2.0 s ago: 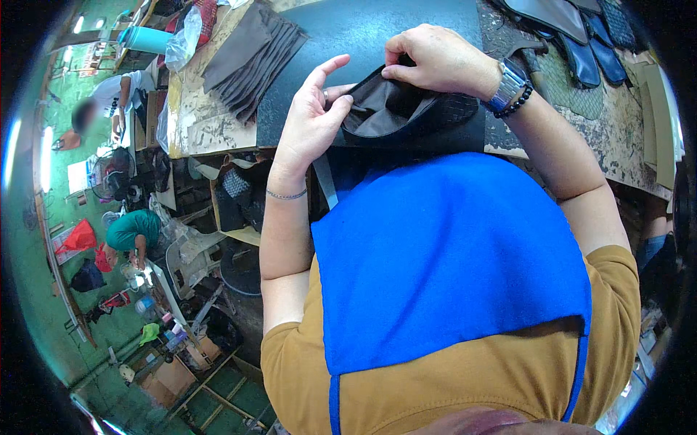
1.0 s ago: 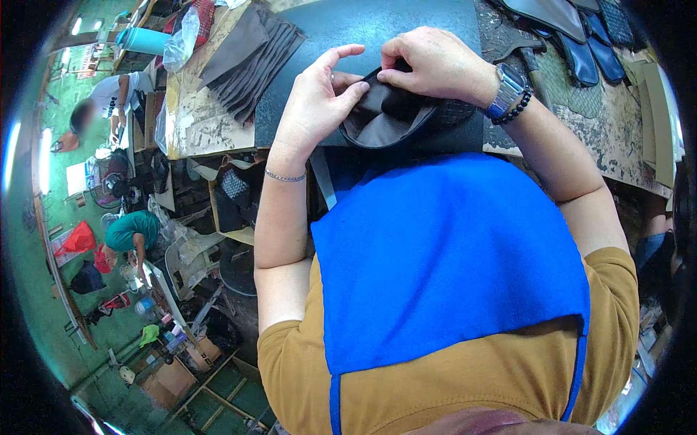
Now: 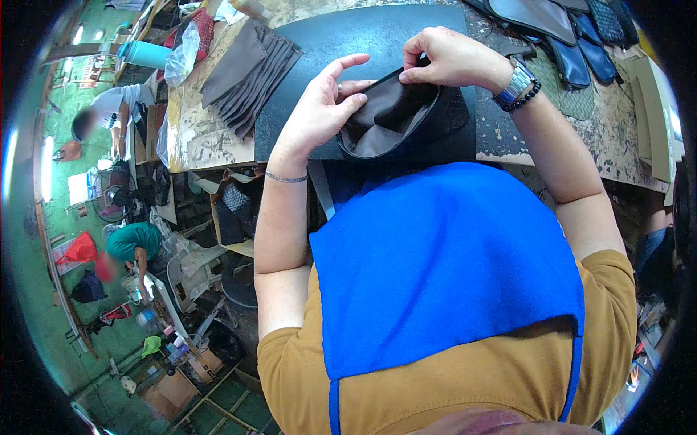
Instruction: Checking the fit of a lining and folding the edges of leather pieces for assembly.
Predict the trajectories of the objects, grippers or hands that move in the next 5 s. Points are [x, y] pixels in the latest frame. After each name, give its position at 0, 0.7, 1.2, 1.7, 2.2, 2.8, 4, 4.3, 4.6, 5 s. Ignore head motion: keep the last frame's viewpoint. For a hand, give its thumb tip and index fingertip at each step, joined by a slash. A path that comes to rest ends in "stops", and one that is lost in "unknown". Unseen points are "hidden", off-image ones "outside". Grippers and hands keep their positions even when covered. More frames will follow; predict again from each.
black zip pouch with brown lining: [401, 114] [399, 122] [402, 124] [404, 121] [407, 129] [408, 128] [409, 134] stops
left hand: [369, 96]/[367, 57] [386, 92]/[382, 56] [393, 87]/[390, 53] [390, 92]/[389, 61] [391, 88]/[394, 51] [396, 91]/[398, 54] [412, 88]/[413, 52] [415, 86]/[414, 50] [419, 88]/[414, 46] [425, 86]/[418, 48]
right hand: [404, 79]/[416, 70] [405, 81]/[416, 72] [420, 83]/[423, 73] [430, 73]/[441, 66] [434, 74]/[443, 65] [436, 72]/[444, 68] unknown

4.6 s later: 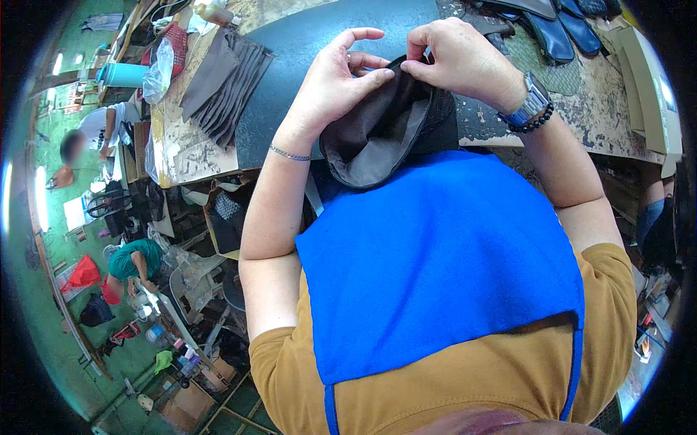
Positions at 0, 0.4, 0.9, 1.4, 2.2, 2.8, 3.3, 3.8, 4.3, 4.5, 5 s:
black zip pouch with brown lining: [387, 126] [388, 128] [391, 128] [385, 105] [362, 100] [359, 97] [362, 98] [370, 93] stops
left hand: [392, 78]/[383, 36] [398, 76]/[388, 37] [399, 74]/[394, 41] [362, 54]/[348, 28] [337, 52]/[329, 35] [339, 48]/[334, 42] [345, 43]/[339, 35] [352, 42]/[347, 34] [354, 53]/[346, 47] [348, 53]/[337, 43] [337, 47]/[330, 43]
right hand: [415, 64]/[421, 60] [415, 67]/[421, 63] [420, 71]/[422, 63] [409, 67]/[400, 29] [357, 38]/[351, 24] [362, 34]/[365, 27] [360, 38]/[362, 29] [373, 35]/[367, 27] [371, 45]/[369, 41] [365, 46]/[364, 37] [362, 43]/[363, 36]

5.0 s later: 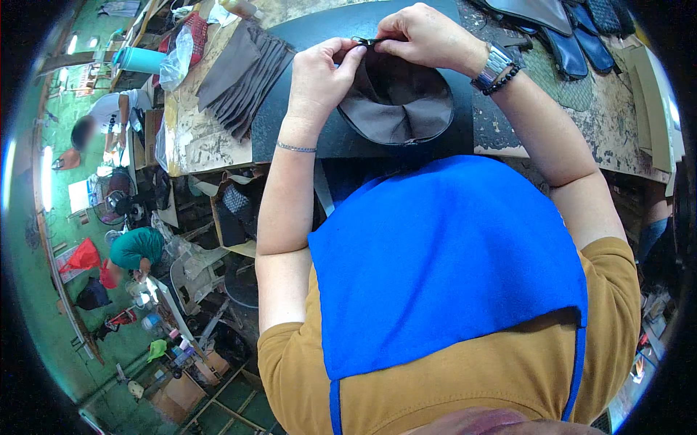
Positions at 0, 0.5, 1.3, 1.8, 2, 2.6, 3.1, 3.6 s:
black zip pouch with brown lining: [396, 98] [374, 69] [357, 33] [375, 32] [373, 40] [379, 78] [195, 215] [227, 220]
flat grey inside-out pouch with black trim: hidden outside outside outside outside outside outside [408, 7]
left hand: [362, 50]/[355, 45] [342, 81]/[338, 29] [358, 77]/[354, 48] [368, 75]/[364, 52] [371, 79]/[360, 55] [336, 67]/[334, 52] [164, 228]/[163, 222] [323, 110]/[328, 82]
right hand: [386, 48]/[387, 41] [375, 42]/[344, 35] [378, 62]/[374, 58] [389, 59]/[396, 65] [374, 63]/[385, 64] [383, 44]/[404, 42] [514, 19]/outside [439, 31]/[419, 15]

